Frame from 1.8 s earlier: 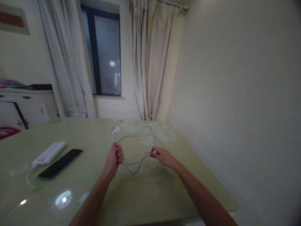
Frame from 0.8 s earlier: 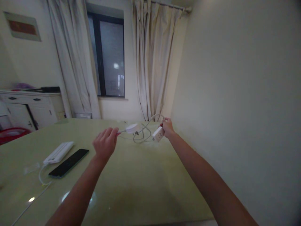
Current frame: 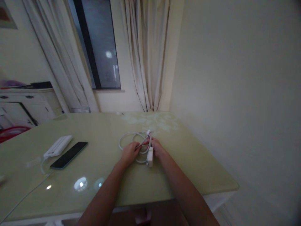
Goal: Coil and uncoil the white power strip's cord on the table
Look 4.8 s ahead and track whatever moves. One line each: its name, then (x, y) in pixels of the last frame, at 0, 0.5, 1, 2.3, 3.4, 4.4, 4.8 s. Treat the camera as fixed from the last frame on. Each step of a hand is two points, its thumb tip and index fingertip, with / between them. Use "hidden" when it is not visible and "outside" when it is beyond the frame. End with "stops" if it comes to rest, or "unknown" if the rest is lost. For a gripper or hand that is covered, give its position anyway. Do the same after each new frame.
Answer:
white power strip with cord: (147, 149) (141, 146) (140, 146) (143, 137) (130, 138) (129, 141) (130, 143)
left hand: (141, 146)/(140, 148) (125, 138)/(126, 141) (125, 136)/(127, 138) (125, 137)/(126, 137) (141, 142)/(143, 150) (139, 140)/(140, 134) (140, 141)/(141, 136)
right hand: (144, 138)/(145, 138) (150, 136)/(156, 134) (149, 135)/(149, 131) (152, 130)/(149, 133) (142, 139)/(140, 146) (146, 134)/(144, 139) (143, 139)/(146, 129)

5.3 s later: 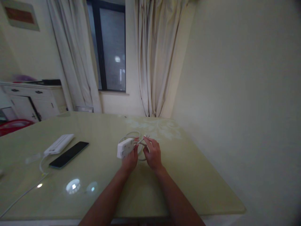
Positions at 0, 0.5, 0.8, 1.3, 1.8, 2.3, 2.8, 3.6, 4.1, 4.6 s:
white power strip with cord: (129, 147) (126, 139) (126, 138) (123, 139) (124, 140) (125, 139) (125, 138) (108, 137) (115, 145) (113, 139)
left hand: (138, 145)/(139, 142) (133, 140)/(136, 141) (133, 138)/(135, 140) (129, 137)/(133, 140) (130, 137)/(132, 143) (133, 139)/(135, 141) (134, 139)/(137, 140) (93, 128)/(93, 131) (93, 123)/(96, 127) (79, 122)/(83, 120)
right hand: (146, 147)/(143, 136) (143, 150)/(139, 146) (144, 149)/(145, 147) (139, 148)/(141, 152) (138, 149)/(142, 150) (145, 144)/(144, 145) (144, 146)/(144, 151) (181, 142)/(183, 146) (179, 143)/(178, 145) (188, 128)/(186, 132)

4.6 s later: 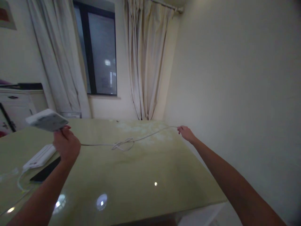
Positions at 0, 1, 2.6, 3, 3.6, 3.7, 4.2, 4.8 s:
white power strip with cord: (106, 144) (126, 138) (138, 142) (145, 148) (149, 157) (149, 158) (149, 158) (146, 151)
right hand: (179, 129)/(177, 133) (150, 143)/(148, 141) (137, 151)/(140, 154) (139, 152)/(140, 154) (138, 149)/(140, 151) (138, 149)/(140, 151) (140, 148)/(140, 149) (139, 149)/(137, 147)

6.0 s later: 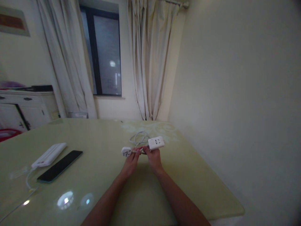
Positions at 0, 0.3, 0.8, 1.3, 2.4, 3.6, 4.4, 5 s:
white power strip with cord: (149, 143) (148, 142) (146, 142) (145, 142) (137, 149) (136, 152) (135, 153) (140, 155)
left hand: (139, 150)/(143, 149) (143, 154)/(144, 152) (139, 149)/(139, 150) (138, 148)/(139, 151) (130, 147)/(135, 154) (131, 144)/(130, 146) (105, 142)/(109, 149) (116, 142)/(119, 141)
right hand: (144, 146)/(144, 147) (146, 145)/(147, 145) (147, 144)/(148, 141) (150, 143)/(158, 138) (137, 157)/(140, 152) (143, 149)/(144, 155) (148, 164)/(148, 169) (160, 143)/(160, 147)

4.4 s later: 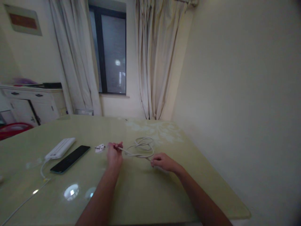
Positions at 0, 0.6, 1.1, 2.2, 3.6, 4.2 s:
white power strip with cord: (140, 151) (146, 152) (137, 151) (109, 134) (109, 144) (109, 144)
left hand: (112, 139)/(115, 145) (123, 139)/(125, 138) (131, 142)/(137, 145) (116, 138)/(120, 127) (150, 162)/(154, 158) (151, 164)/(155, 159)
right hand: (152, 161)/(153, 167) (165, 142)/(164, 146) (145, 148)/(145, 148) (144, 148)/(143, 144) (147, 150)/(145, 155) (145, 154)/(141, 153)

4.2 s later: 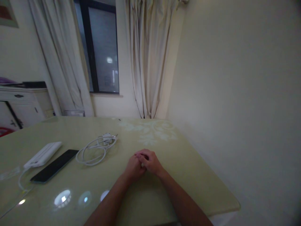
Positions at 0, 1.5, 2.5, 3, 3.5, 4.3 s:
white power strip with cord: (100, 147) (100, 147) (119, 146) (142, 149) (144, 150) (141, 156)
left hand: (145, 164)/(149, 158) (145, 163)/(148, 159) (128, 148)/(127, 146) (134, 146)/(134, 146) (136, 148)/(140, 151) (127, 149)/(127, 145)
right hand: (138, 154)/(134, 154) (138, 153)/(135, 158) (141, 149)/(142, 144) (152, 142)/(151, 140) (154, 141)/(149, 141) (152, 142)/(149, 143)

